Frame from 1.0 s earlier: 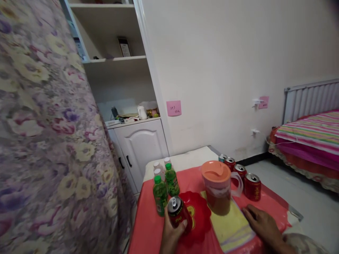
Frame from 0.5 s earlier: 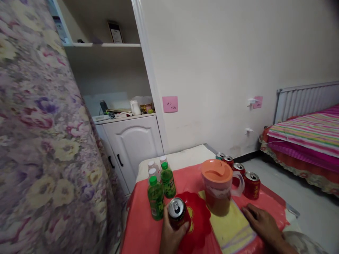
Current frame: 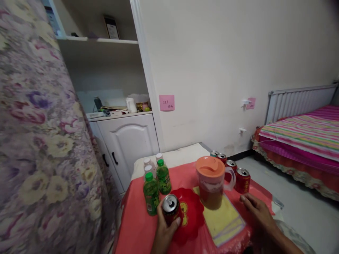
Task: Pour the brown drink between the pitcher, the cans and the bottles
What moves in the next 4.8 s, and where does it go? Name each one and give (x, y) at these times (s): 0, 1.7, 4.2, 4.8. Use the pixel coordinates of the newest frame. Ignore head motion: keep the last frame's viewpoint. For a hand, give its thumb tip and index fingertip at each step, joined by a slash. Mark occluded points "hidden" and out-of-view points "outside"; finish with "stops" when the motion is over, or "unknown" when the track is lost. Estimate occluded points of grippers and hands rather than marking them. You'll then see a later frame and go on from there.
dark red drink can: (172, 210) (175, 212) (176, 215) (177, 215)
clear pitcher with orange lid: (211, 183) (215, 188) (213, 204) (215, 202)
left hand: (179, 215)/(167, 200) (181, 221)/(170, 201) (185, 229)/(174, 203) (185, 229)/(174, 203)
right hand: (241, 197)/(244, 205) (225, 168)/(228, 176) (204, 183)/(215, 188) (205, 182)/(217, 187)

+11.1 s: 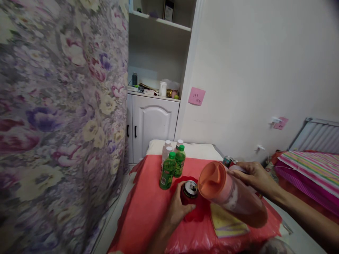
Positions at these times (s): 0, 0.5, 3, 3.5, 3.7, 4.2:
clear pitcher with orange lid: (232, 193) (232, 194) (231, 185) (225, 179) stops
right hand: (229, 171)/(237, 180) (228, 171)/(240, 180) (253, 168)/(259, 182) (248, 170)/(250, 182) (248, 173)/(248, 184) (248, 185)/(251, 179)

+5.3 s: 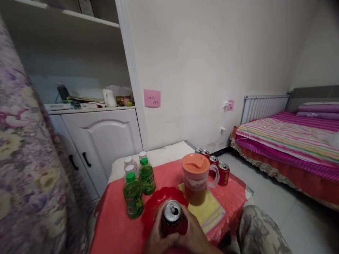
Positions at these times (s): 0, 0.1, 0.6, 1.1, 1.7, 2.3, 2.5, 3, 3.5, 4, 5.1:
dark red drink can: (172, 218) (178, 221) (236, 194) (236, 184) (236, 183) (236, 186) stops
green plastic bottle: (133, 197) (133, 197) (133, 197) (133, 197) (133, 197) (133, 197) (133, 197) (133, 197) (131, 201) (148, 231) (171, 245)
green bottle cap: (130, 176) (130, 176) (130, 176) (130, 176) (130, 176) (130, 176) (130, 176) (130, 176) (127, 182) (165, 215) (191, 228)
left hand: (175, 234)/(167, 204) (173, 232)/(168, 202) (166, 215)/(164, 206) (165, 215)/(162, 206) (163, 215)/(160, 207) (151, 222)/(148, 213) (138, 222)/(133, 215) (135, 210)/(119, 204) (138, 205)/(128, 199) (140, 247)/(135, 225) outside/(158, 234)
right hand: (168, 244)/(171, 205) (175, 249)/(176, 207) (231, 205)/(235, 189) (230, 187)/(238, 179) (230, 189)/(236, 182) (239, 210)/(237, 205) (227, 209)/(225, 206) (220, 208)/(218, 208) unknown

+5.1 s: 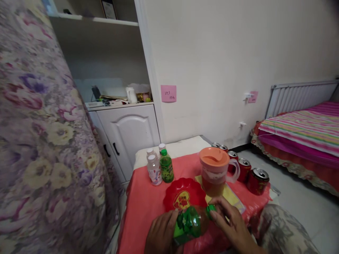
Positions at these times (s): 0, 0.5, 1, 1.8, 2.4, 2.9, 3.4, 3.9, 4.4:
green plastic bottle: (191, 224) (193, 225) (194, 225) (194, 226) (195, 227) (186, 224) (164, 206) (169, 192) (169, 189)
green bottle cap: (211, 211) (213, 207) (213, 208) (215, 209) (216, 210) (231, 196) (242, 195) (239, 195) (239, 200)
left hand: (177, 236)/(179, 213) (185, 241)/(182, 214) (185, 244)/(183, 214) unknown
right hand: (210, 212)/(209, 211) (212, 211)/(208, 204) (214, 214)/(210, 204) (216, 217)/(208, 205) (216, 219)/(210, 206) (234, 199)/(227, 192) (241, 198)/(239, 195) (237, 198)/(236, 193) (244, 194)/(242, 189)

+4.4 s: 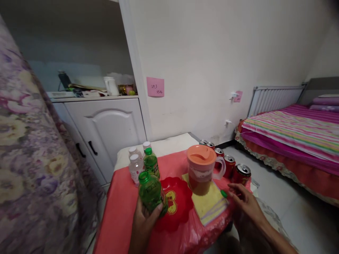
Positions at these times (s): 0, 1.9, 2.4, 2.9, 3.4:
clear pitcher with orange lid: (201, 169) (198, 173) (189, 175) (187, 171) (186, 172)
green plastic bottle: (152, 194) (159, 197) stops
left hand: (161, 202)/(150, 187) (164, 208)/(159, 191) (165, 212)/(160, 191) (164, 214)/(161, 192) (164, 214)/(161, 192)
right hand: (228, 191)/(227, 186) (212, 149)/(216, 158) (195, 145)/(207, 155) (187, 144)/(202, 152) (185, 146)/(200, 151)

